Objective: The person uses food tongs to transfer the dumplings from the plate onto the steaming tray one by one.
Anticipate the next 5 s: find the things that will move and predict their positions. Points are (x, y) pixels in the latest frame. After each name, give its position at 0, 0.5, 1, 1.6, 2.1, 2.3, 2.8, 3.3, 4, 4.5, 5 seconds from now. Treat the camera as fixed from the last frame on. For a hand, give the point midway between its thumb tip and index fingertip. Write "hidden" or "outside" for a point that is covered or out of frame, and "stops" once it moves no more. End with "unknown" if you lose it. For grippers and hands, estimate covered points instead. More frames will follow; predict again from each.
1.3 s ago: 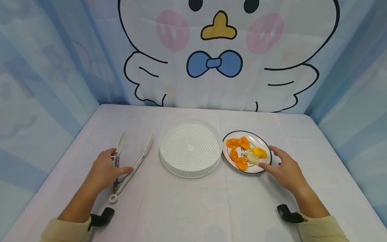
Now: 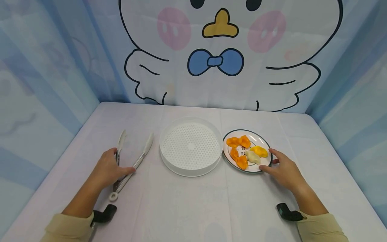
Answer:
metal tongs with white tips: (128, 163) (127, 164) (127, 163) (125, 154) (125, 149) (125, 148) (130, 145) (142, 142) (157, 142) (170, 143) (184, 145)
left hand: (127, 159) (127, 160) (127, 161) (124, 155) (124, 149) (125, 148) (131, 146) (141, 144) (155, 143) (169, 143) (184, 145)

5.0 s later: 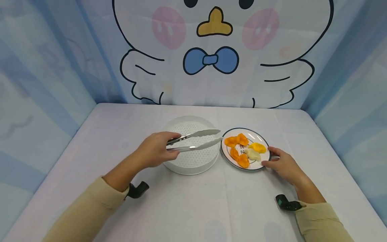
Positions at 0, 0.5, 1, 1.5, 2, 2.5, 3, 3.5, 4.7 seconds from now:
metal tongs with white tips: (181, 143) (193, 144) (198, 143) (206, 143) (211, 145) (217, 145) (220, 146) (220, 144) (217, 150)
left hand: (181, 144) (194, 144) (199, 145) (205, 145) (211, 147) (218, 145) (222, 147) (223, 145) (218, 152)

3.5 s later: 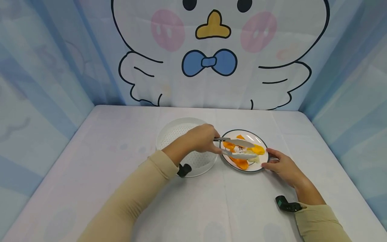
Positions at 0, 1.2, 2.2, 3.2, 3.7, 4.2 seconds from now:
metal tongs with white tips: (220, 145) (216, 152) (215, 152) (216, 151) (211, 146) (197, 139)
orange dumpling: (242, 164) (242, 164) (241, 159) (243, 156) (242, 148) (229, 138)
left hand: (222, 146) (217, 153) (215, 156) (216, 153) (212, 148) (197, 140)

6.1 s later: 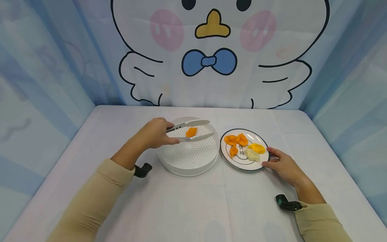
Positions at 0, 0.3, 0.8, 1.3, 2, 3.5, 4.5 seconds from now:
metal tongs with white tips: (177, 133) (187, 139) (201, 147) (206, 150) (211, 150) (211, 148) (182, 134)
orange dumpling: (233, 151) (233, 151) (233, 151) (233, 151) (233, 151) (239, 150) (212, 130)
left hand: (178, 134) (190, 140) (202, 150) (206, 155) (209, 157) (212, 150) (183, 136)

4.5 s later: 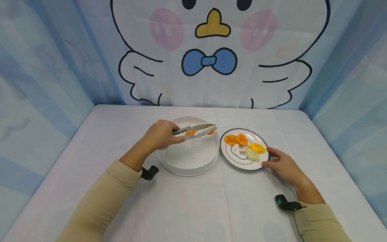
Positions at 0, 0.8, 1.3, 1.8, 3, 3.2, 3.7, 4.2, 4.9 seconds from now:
metal tongs with white tips: (182, 134) (175, 132) (190, 136) (206, 145) (218, 150) (219, 150) (220, 151) (215, 149) (193, 137)
orange dumpling: (212, 130) (201, 130) stops
white dumpling: (252, 155) (252, 155) (252, 155) (252, 155) (252, 155) (252, 155) (253, 155) (251, 150) (232, 133)
left hand: (183, 136) (177, 134) (193, 137) (208, 147) (219, 153) (220, 153) (220, 154) (217, 151) (195, 138)

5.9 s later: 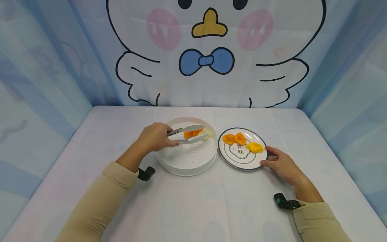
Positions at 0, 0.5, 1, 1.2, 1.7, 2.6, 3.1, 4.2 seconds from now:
metal tongs with white tips: (176, 136) (177, 136) (186, 136) (195, 137) (212, 140) (222, 142) (223, 143) (221, 148)
yellow dumpling: (255, 147) (255, 147) (255, 147) (255, 147) (255, 147) (255, 147) (256, 148) (257, 156)
left hand: (177, 138) (178, 137) (188, 138) (197, 138) (214, 143) (223, 146) (224, 146) (222, 150)

